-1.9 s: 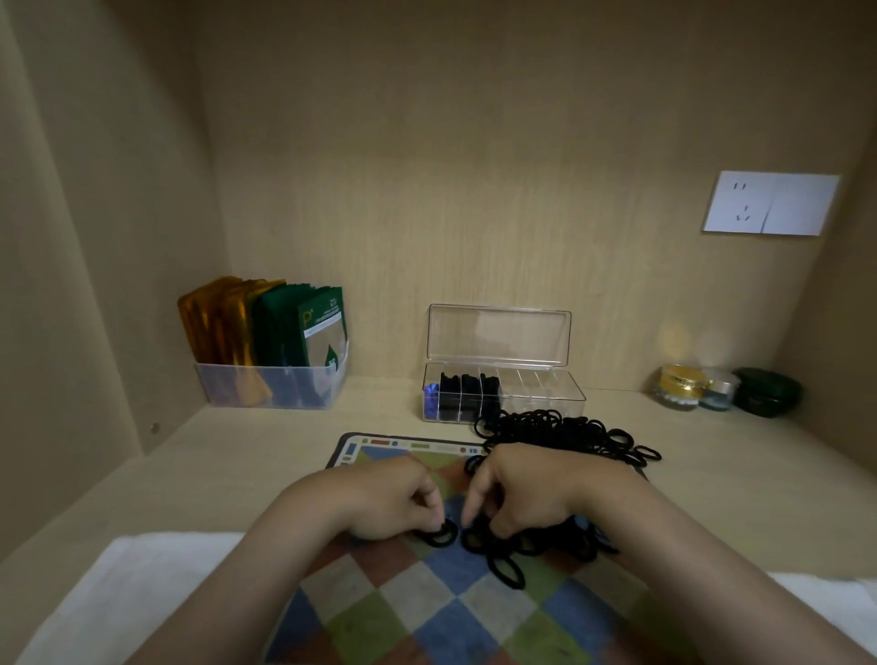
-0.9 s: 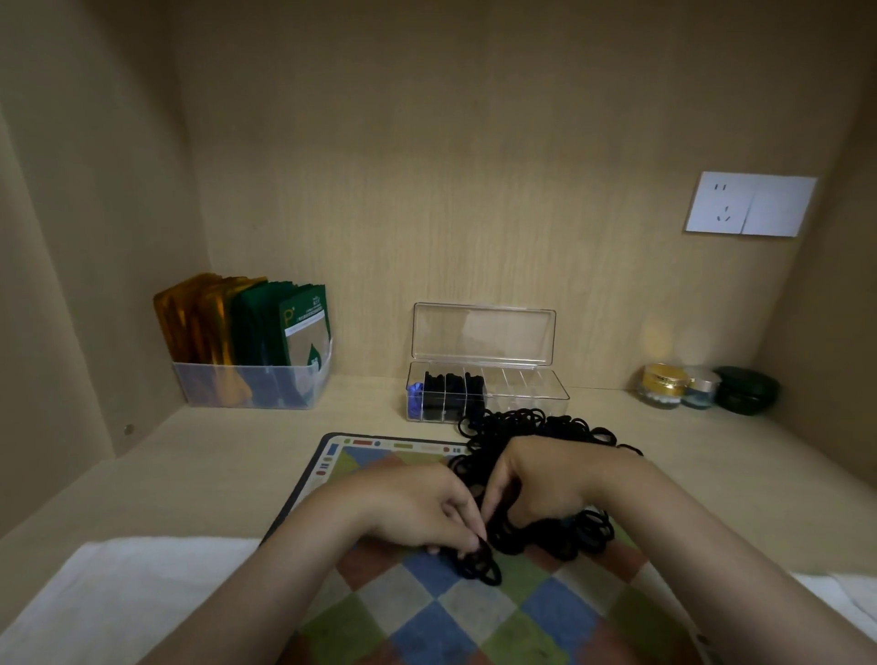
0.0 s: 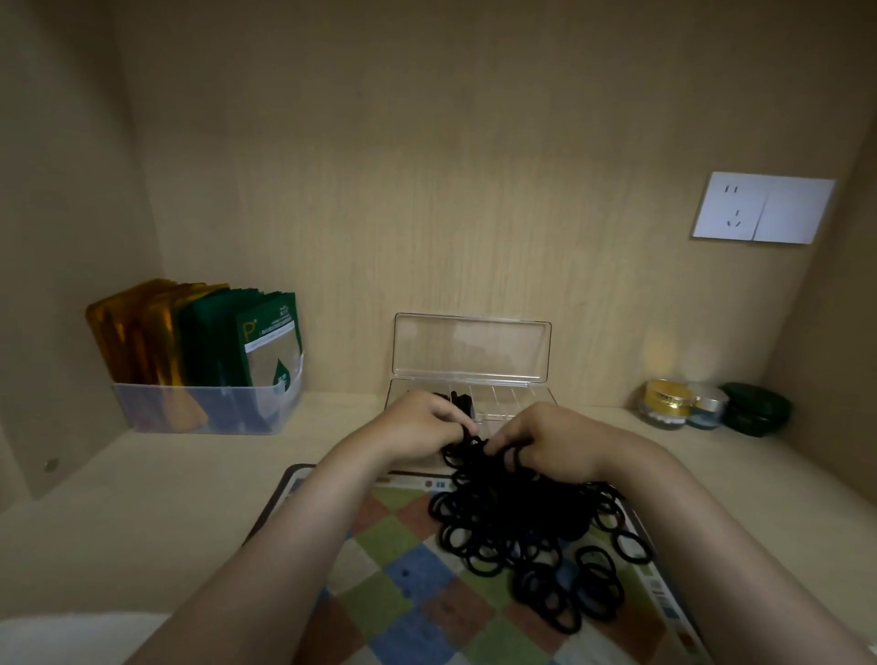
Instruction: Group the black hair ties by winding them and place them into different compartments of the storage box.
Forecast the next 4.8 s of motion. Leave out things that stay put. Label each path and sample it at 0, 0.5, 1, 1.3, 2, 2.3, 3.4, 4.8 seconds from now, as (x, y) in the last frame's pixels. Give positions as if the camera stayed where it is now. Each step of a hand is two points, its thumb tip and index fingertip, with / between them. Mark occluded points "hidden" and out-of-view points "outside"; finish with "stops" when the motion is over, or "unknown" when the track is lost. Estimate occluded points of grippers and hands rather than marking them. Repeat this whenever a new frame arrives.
bunch of black hair ties: (466, 447) (465, 439) (480, 443) (486, 442) (490, 452) (490, 452) (482, 428) (484, 417)
left hand: (459, 428)/(485, 434) (465, 434)/(471, 419) (475, 435)/(484, 425) (476, 435)/(485, 421) (493, 430)/(498, 422) (485, 450)/(501, 432) (480, 427)/(491, 407) (463, 399)/(475, 383)
right hand: (513, 459)/(482, 454) (514, 454)/(491, 449) (487, 435)/(479, 444) (488, 434)/(484, 443) (492, 444)/(481, 383) (481, 456)/(465, 400) (482, 421)/(478, 429) (481, 408)/(502, 415)

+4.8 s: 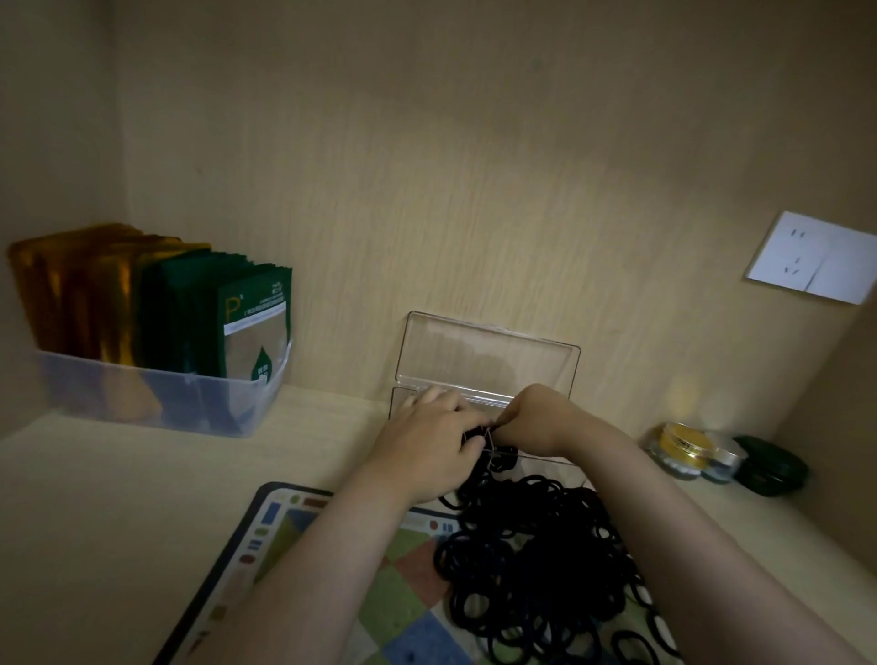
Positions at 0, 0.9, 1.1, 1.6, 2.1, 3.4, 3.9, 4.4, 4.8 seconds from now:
bunch of black hair ties: hidden hidden (509, 477) (492, 492) (481, 479) (479, 466) (487, 469) (512, 405) (494, 427)
left hand: (483, 427)/(496, 407) (499, 435)/(509, 436) (505, 451)/(514, 452) (484, 495)/(500, 452) (466, 451)/(476, 466) (477, 455)/(494, 448) (478, 452)/(487, 443) (465, 446)/(471, 402) (463, 453)/(466, 401)
right hand: (497, 437)/(520, 447) (523, 467)/(512, 458) (509, 472)/(510, 465) (497, 497)/(499, 489) (486, 477)/(487, 482) (484, 467)/(486, 450) (492, 462)/(486, 471) (512, 394)/(517, 408) (492, 420)/(502, 428)

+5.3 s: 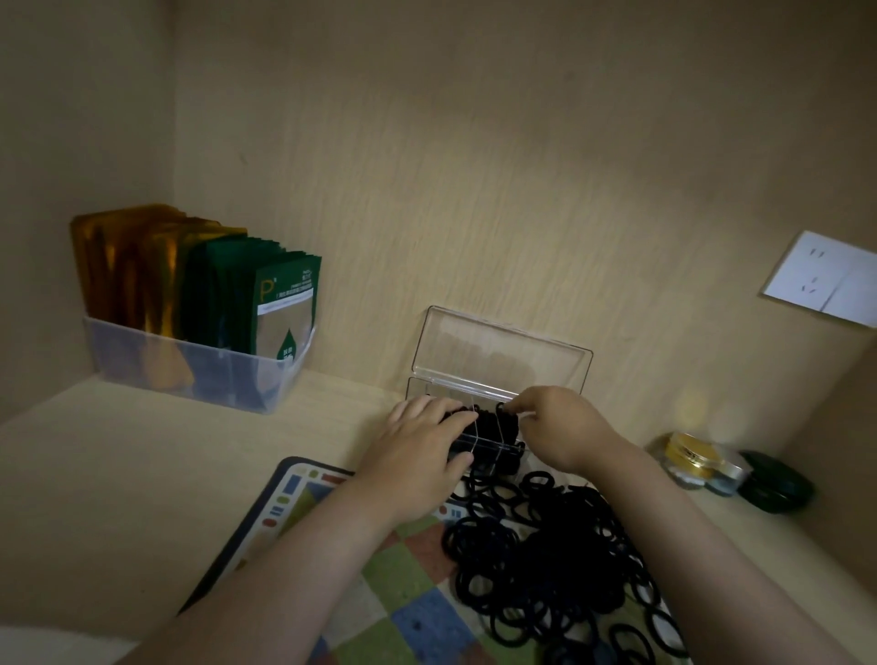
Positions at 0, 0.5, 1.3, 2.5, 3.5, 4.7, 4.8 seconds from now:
bunch of black hair ties: hidden hidden (484, 493) (457, 438) (496, 465) (487, 474) (490, 475)
left hand: (475, 441)/(482, 396) (465, 426)/(479, 417) (467, 469)/(467, 483) (460, 433)/(466, 422) (498, 452)/(502, 450) (484, 470)/(486, 456) (494, 464)/(494, 450)
right hand: (530, 418)/(505, 419) (544, 412)/(523, 420) (506, 488)/(510, 497) (469, 495)/(473, 497) (498, 453)/(492, 462) (502, 466)/(489, 468) (497, 466)/(485, 462)

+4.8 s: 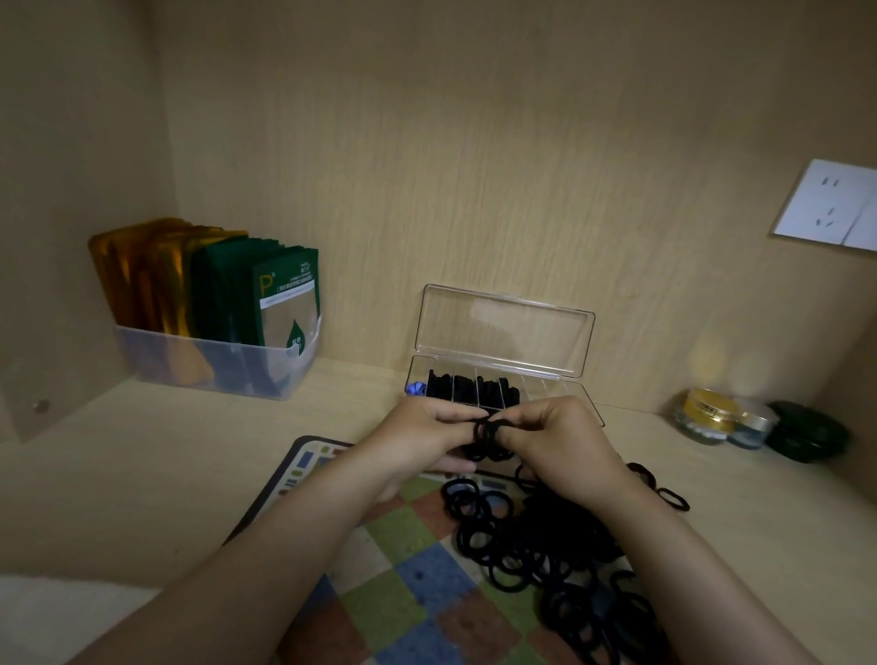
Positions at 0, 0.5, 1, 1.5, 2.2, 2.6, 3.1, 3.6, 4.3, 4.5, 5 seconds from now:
bunch of black hair ties: (488, 439) (481, 440) (496, 428) (544, 377) (510, 395) (514, 393) (504, 398) (503, 399) (518, 394) stops
left hand: (491, 428)/(493, 416) (482, 431)/(490, 417) (489, 423)/(495, 410) (473, 370)/(492, 359) (490, 380)/(508, 359) (499, 384)/(513, 365) (501, 388)/(514, 370) (504, 391)/(511, 364) (467, 455)/(479, 457) (468, 487)/(477, 479) (470, 498)/(487, 496)
right hand: (493, 430)/(480, 426) (485, 435)/(483, 429) (492, 421)/(487, 436) (538, 365)/(538, 375) (512, 391)/(523, 391) (521, 381)/(516, 369) (510, 399)/(490, 405) (512, 402)/(493, 400) (496, 477)/(476, 468) (489, 501)/(477, 491) (496, 501)/(482, 496)

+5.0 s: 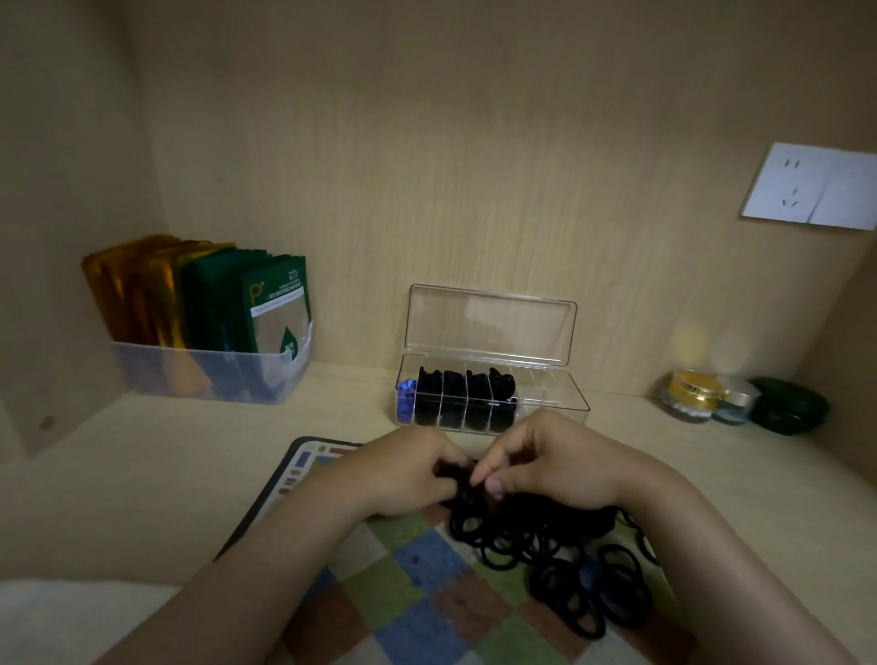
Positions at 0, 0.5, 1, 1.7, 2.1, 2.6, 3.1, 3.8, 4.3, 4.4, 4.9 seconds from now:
bunch of black hair ties: (460, 485) (432, 464) (399, 426) (467, 441) (461, 444) (422, 427) (460, 447) (447, 451) (451, 448) (453, 445) (465, 446)
single black hair tie: hidden hidden hidden (428, 504) (428, 504) (429, 511) (468, 434) hidden hidden hidden hidden
left hand: (462, 486)/(479, 483) (435, 449)/(444, 444) (400, 411)/(418, 407) (466, 439)/(478, 435) (462, 432)/(477, 422) (427, 419)/(432, 396) (469, 425)/(484, 427) (451, 444)/(461, 425) (453, 433)/(460, 416) (457, 431)/(467, 417) (463, 436)/(470, 419)
right hand: (485, 485)/(472, 482) (459, 520)/(453, 488) (467, 525)/(452, 444) (464, 436)/(464, 440) (460, 437)/(460, 434) (422, 504)/(414, 490) (467, 431)/(473, 430) (523, 516)/(475, 499) (466, 467)/(467, 462) (473, 447)/(474, 451) (481, 436)/(479, 440)

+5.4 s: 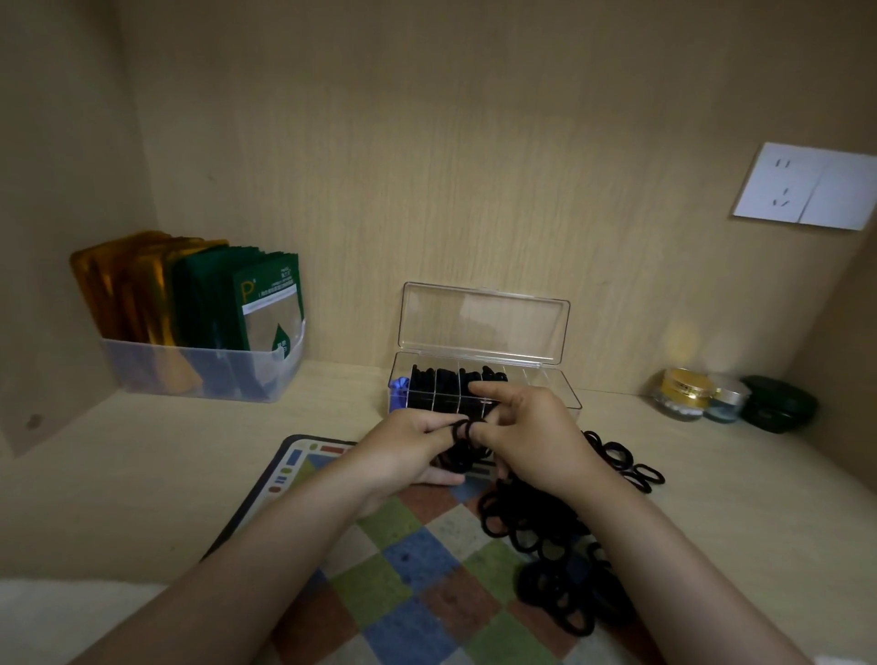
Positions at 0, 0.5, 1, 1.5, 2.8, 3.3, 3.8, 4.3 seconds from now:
bunch of black hair ties: (462, 446) (471, 437) (472, 435) (538, 396) (521, 402) (518, 410) stops
left hand: (476, 424)/(483, 419) (483, 432)/(494, 411) (473, 431)/(478, 405) (536, 386)/(540, 351) (507, 382)/(518, 367) (509, 398)/(514, 360) (535, 397)/(544, 392) (546, 475)/(551, 459)
right hand: (470, 427)/(465, 384) (476, 423)/(477, 422) (474, 420)/(482, 409) (535, 380)/(535, 395) (515, 388)/(516, 375) (535, 387)/(513, 387) (573, 407)/(551, 409) (577, 503)/(546, 462)

